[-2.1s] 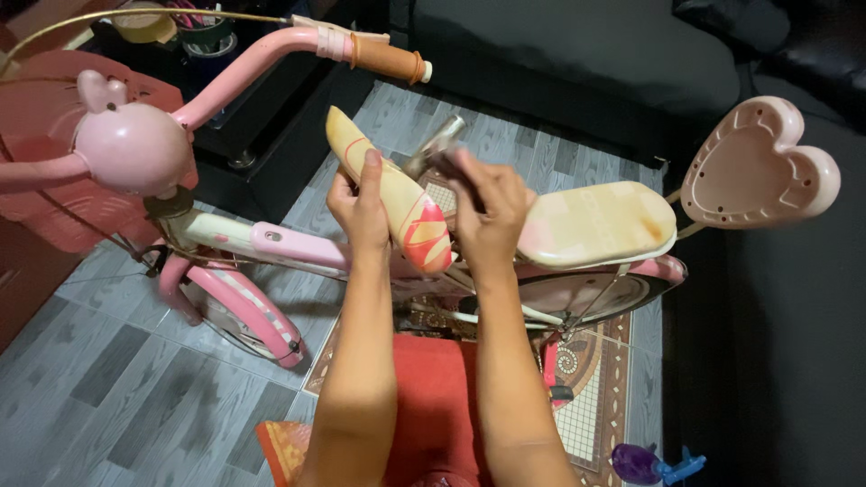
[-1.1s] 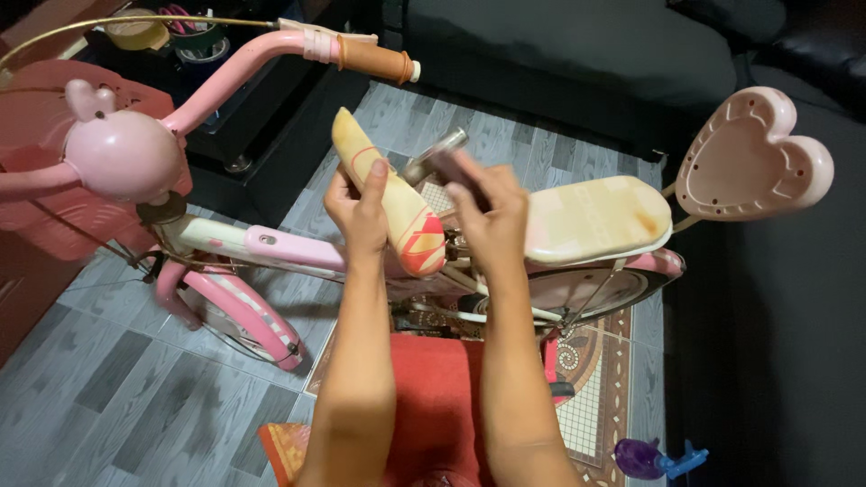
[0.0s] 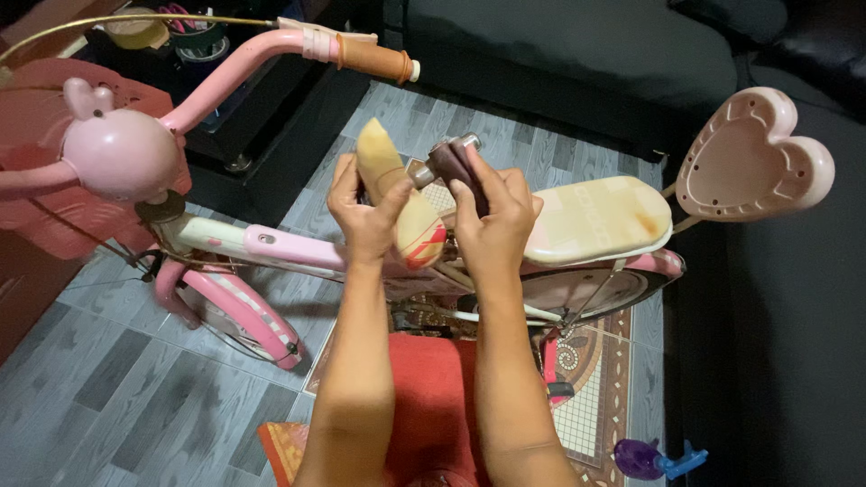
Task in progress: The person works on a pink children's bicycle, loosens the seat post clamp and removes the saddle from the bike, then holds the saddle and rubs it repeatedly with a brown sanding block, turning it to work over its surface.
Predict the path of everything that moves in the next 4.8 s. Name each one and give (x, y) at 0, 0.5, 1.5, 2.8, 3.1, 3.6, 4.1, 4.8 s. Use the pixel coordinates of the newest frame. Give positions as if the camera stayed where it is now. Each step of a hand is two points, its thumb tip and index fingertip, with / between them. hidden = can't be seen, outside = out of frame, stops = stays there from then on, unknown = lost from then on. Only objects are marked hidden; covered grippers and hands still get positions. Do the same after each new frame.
cream and pink bicycle saddle with metal post: (398, 193) (397, 193) (406, 191) (390, 189) (396, 185) (377, 201) (377, 199) (382, 190)
brown sanding block: (455, 166) (431, 181) (461, 164) (420, 164) (424, 161) (453, 159) (409, 175) (430, 165)
left hand: (411, 181)/(387, 166) (410, 176)/(382, 159) (423, 184)/(388, 147) (373, 165)/(387, 160) (392, 194)/(390, 150) (350, 162)/(381, 165) (359, 165)/(391, 163) (363, 162)/(396, 167)
right hand: (452, 186)/(465, 149) (437, 198)/(440, 161) (457, 183)/(466, 148) (420, 188)/(434, 154) (426, 188)/(437, 150) (448, 175)/(470, 140) (418, 191)/(422, 159) (433, 187)/(440, 156)

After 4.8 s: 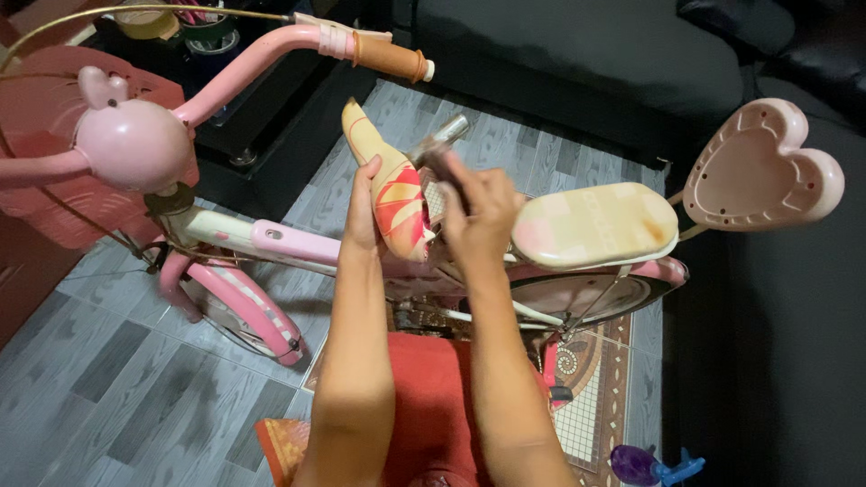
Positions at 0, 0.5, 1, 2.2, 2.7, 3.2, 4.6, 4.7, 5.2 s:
brown sanding block: (442, 164) (438, 169) (472, 161) (463, 171) (444, 182) (451, 160) (438, 158) (467, 157) (431, 166)
left hand: (374, 158)/(406, 164) (380, 162)/(411, 163) (397, 168)/(407, 150) (398, 181)/(405, 144) (387, 170)/(401, 146) (362, 152)/(400, 151) (373, 165)/(390, 142) (380, 165)/(398, 146) (374, 154)/(410, 156)
right hand: (445, 186)/(454, 155) (440, 186)/(453, 153) (467, 177)/(483, 142) (456, 187)/(473, 148) (442, 201)/(451, 165) (444, 181)/(458, 149) (442, 182)/(456, 146) (457, 174)/(474, 141) (437, 185)/(446, 153)

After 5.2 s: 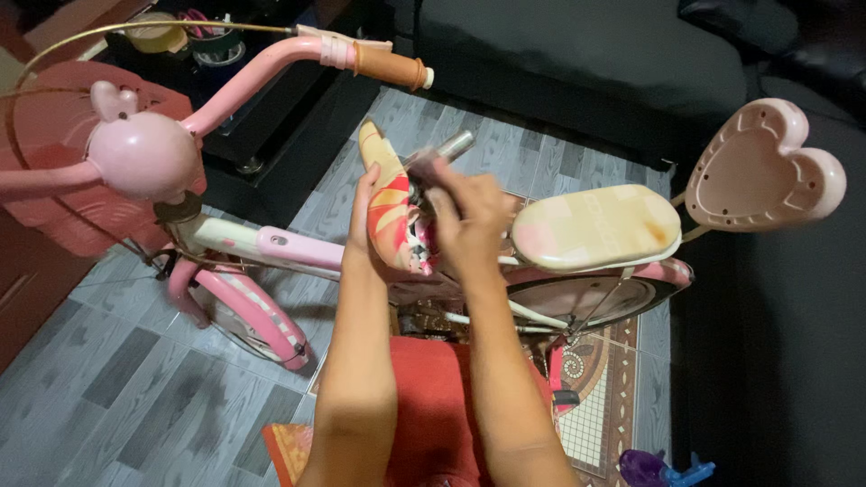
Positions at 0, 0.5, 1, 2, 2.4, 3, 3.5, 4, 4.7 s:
brown sanding block: (430, 172) (430, 173) (454, 165) (431, 180) (475, 167) (469, 161) (434, 182) (434, 180) (470, 175)
left hand: (374, 162)/(410, 162) (371, 166)/(402, 168) (380, 167)/(402, 168) (396, 165)/(410, 175) (397, 176)/(406, 180) (385, 165)/(403, 169) (377, 165)/(400, 167) stops
right hand: (436, 190)/(444, 159) (433, 190)/(442, 159) (447, 182)/(459, 153) (435, 196)/(441, 165) (472, 184)/(492, 148) (463, 179)/(472, 154) (442, 193)/(447, 165) (440, 197)/(448, 167) (465, 187)/(482, 154)

